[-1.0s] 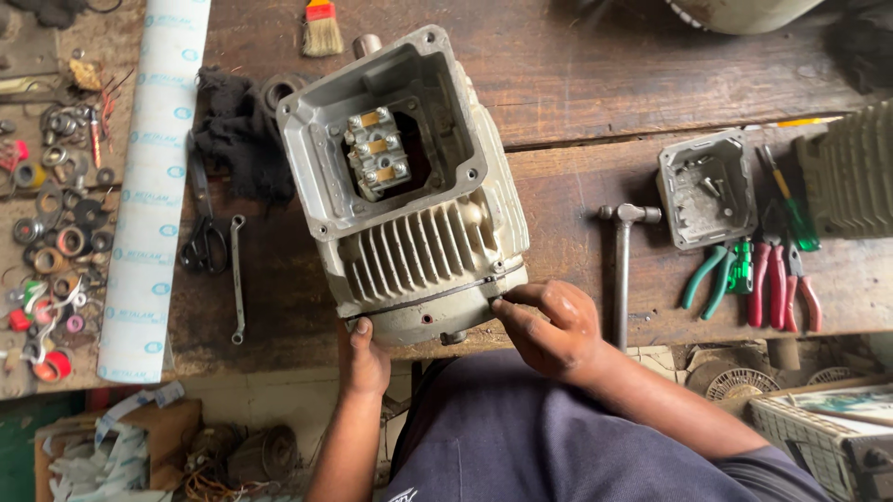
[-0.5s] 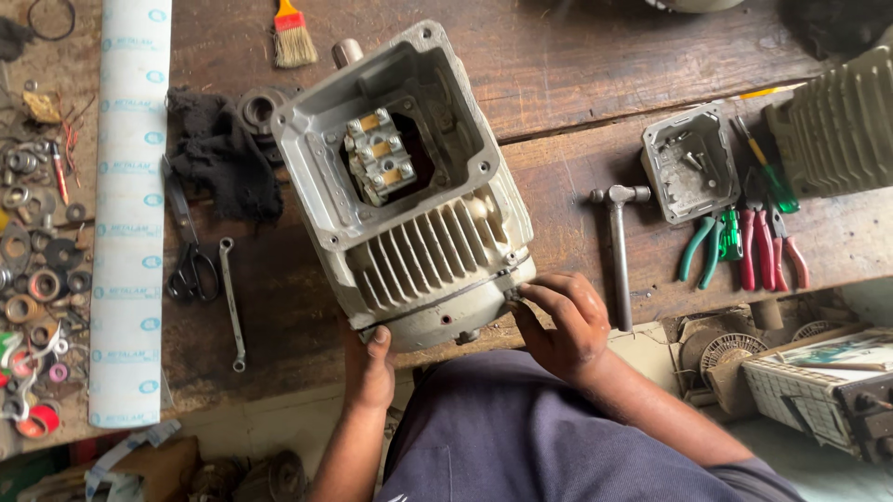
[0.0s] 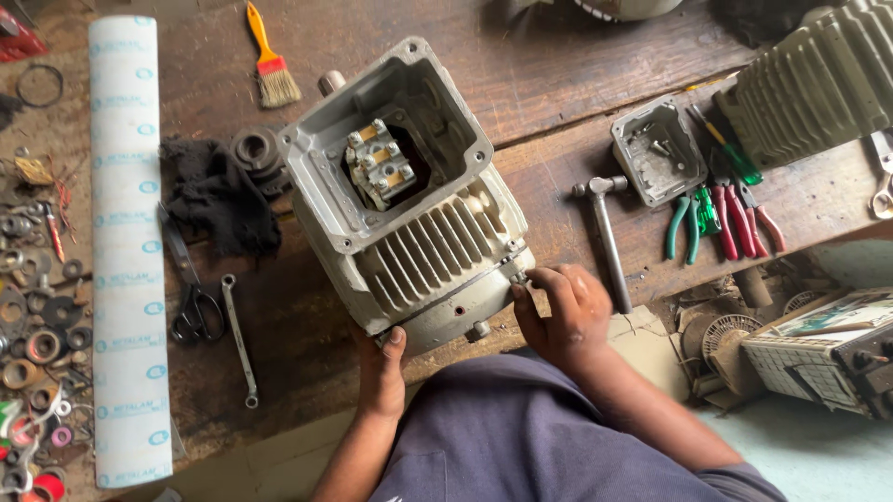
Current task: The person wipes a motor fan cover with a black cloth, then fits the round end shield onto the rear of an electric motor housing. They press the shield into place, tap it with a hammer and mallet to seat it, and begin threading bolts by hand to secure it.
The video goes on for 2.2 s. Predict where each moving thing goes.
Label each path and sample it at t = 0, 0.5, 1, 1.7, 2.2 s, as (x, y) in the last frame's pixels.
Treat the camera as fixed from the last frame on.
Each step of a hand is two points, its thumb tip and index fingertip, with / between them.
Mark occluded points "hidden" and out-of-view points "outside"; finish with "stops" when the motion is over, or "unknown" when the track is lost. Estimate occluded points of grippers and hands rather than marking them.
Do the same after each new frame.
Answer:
small metal bolt: (520, 280) (526, 280) (523, 274) (531, 265) (531, 267)
right hand: (518, 283)/(532, 276) (528, 282)/(533, 286) (527, 278)/(541, 281) (532, 270)/(541, 273) (535, 266)/(543, 263)

